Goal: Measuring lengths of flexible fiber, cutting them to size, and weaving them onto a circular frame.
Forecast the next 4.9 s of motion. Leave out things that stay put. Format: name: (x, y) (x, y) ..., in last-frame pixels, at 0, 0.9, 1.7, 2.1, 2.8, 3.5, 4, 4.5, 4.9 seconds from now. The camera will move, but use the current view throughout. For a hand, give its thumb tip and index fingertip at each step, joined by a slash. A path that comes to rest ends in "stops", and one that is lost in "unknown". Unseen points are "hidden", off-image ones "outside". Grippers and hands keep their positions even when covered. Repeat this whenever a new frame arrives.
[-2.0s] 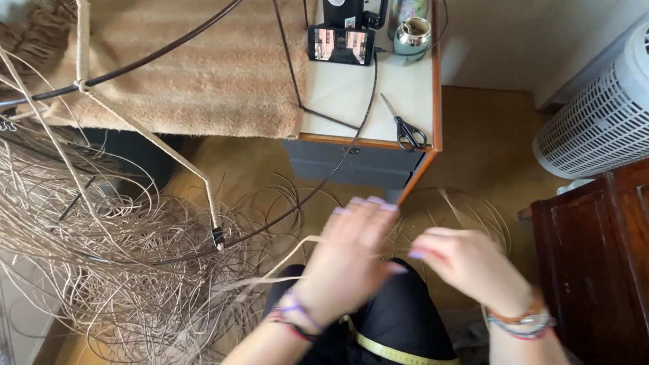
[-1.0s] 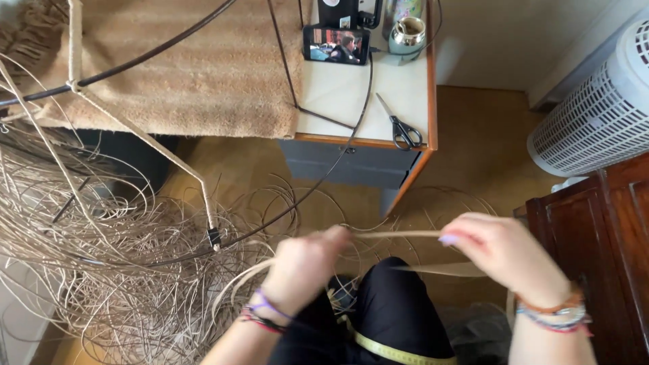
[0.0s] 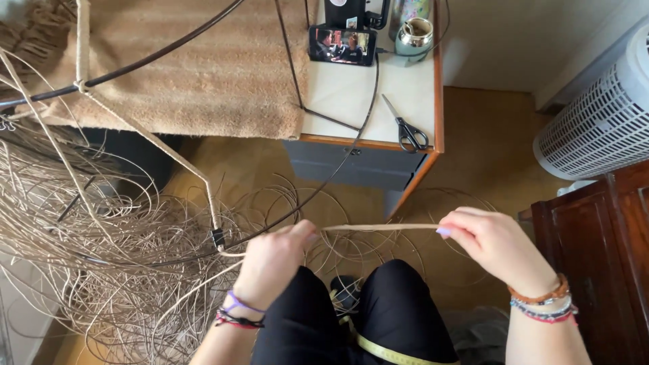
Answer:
black-handled scissors: (404, 126) (403, 122) (430, 158) (424, 235) (432, 248) (426, 193) (411, 125) stops
bunch of tan fiber strands: (380, 227) (377, 203) (366, 201) (400, 219) (406, 240) (389, 203) (377, 187) (372, 189) (405, 207)
left hand: (308, 241)/(312, 233) (370, 210)/(367, 218) (356, 207)/(360, 219) (387, 231)/(390, 229) (394, 247)/(394, 245) (381, 214)/(387, 232) (369, 197)/(376, 215) (370, 196)/(381, 210) (403, 216)/(423, 215)
right hand: (446, 232)/(443, 232) (414, 154)/(414, 143) (429, 184)/(429, 171) (421, 271)/(408, 260) (418, 286)/(413, 262) (418, 230)/(418, 222) (416, 144)/(425, 139) (408, 226)/(404, 220) (407, 242)/(400, 237)

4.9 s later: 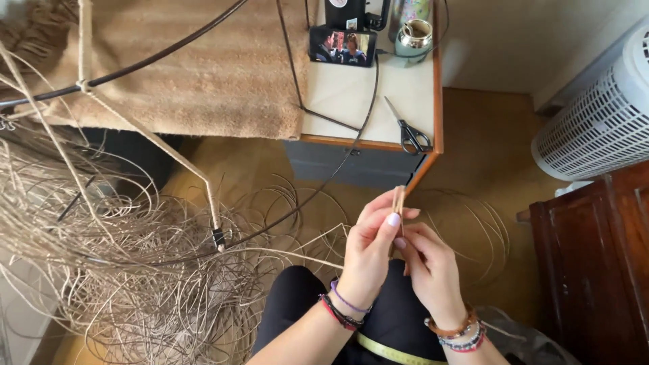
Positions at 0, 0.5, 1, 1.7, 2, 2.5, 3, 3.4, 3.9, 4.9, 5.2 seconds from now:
bunch of tan fiber strands: (398, 208) (404, 213) (376, 219) (434, 252) (404, 217) (425, 248) (407, 205) (426, 219) (442, 244) (408, 219) (421, 250)
left hand: (395, 217)/(415, 215) (407, 229)/(422, 232) (336, 201)/(349, 202) (435, 268)/(414, 204) (318, 228)/(327, 218) (419, 257)/(414, 215) (312, 221)/(307, 210) (363, 233)/(364, 227) (431, 262)/(436, 218) (291, 234)/(292, 227) (413, 258)/(414, 200)
right hand: (400, 242)/(393, 238) (412, 247)/(396, 236) (443, 251)/(430, 235) (454, 268)/(446, 260) (488, 240)/(482, 233) (441, 246)/(445, 245) (505, 237)/(510, 234) (486, 237)/(488, 233) (453, 248)/(458, 246) (523, 228)/(526, 230) (440, 249)/(444, 248)

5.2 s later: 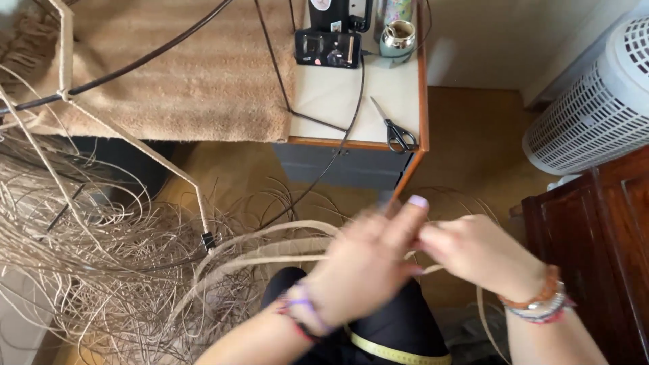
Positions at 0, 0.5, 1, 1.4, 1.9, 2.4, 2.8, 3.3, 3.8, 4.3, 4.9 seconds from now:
bunch of tan fiber strands: (414, 249) (387, 212) (401, 220) (416, 245) (392, 210) (401, 217) (418, 242) (401, 228) (401, 222) (396, 225) (394, 225)
left hand: (405, 257)/(405, 199) (288, 229)/(275, 222) (305, 235)/(308, 224) (407, 256)/(407, 212) (297, 222)/(291, 209) (283, 228)/(285, 223) (410, 254)/(402, 225) (360, 248)/(362, 197) (301, 238)/(299, 231) (322, 237)/(322, 231) (315, 239)/(320, 231)
right hand: (433, 248)/(436, 247) (492, 237)/(494, 233) (503, 236)/(502, 232) (423, 251)/(427, 244) (492, 236)/(489, 234) (517, 229)/(516, 230) (436, 247)/(435, 246) (461, 241)/(461, 237) (511, 235)/(507, 236) (464, 245)/(466, 246) (459, 244)/(461, 245)

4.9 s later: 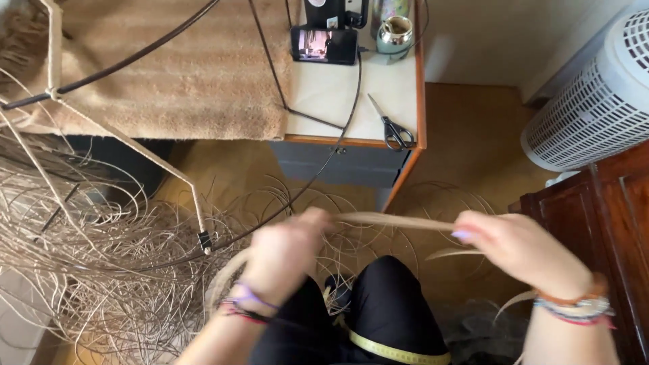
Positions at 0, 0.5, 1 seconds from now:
bunch of tan fiber strands: (393, 221) (393, 245) (378, 244)
left hand: (314, 236)/(320, 228) (375, 249)/(364, 246) (369, 263)/(368, 210)
right hand: (460, 239)/(462, 240) (408, 251)/(415, 249) (398, 251)/(404, 247)

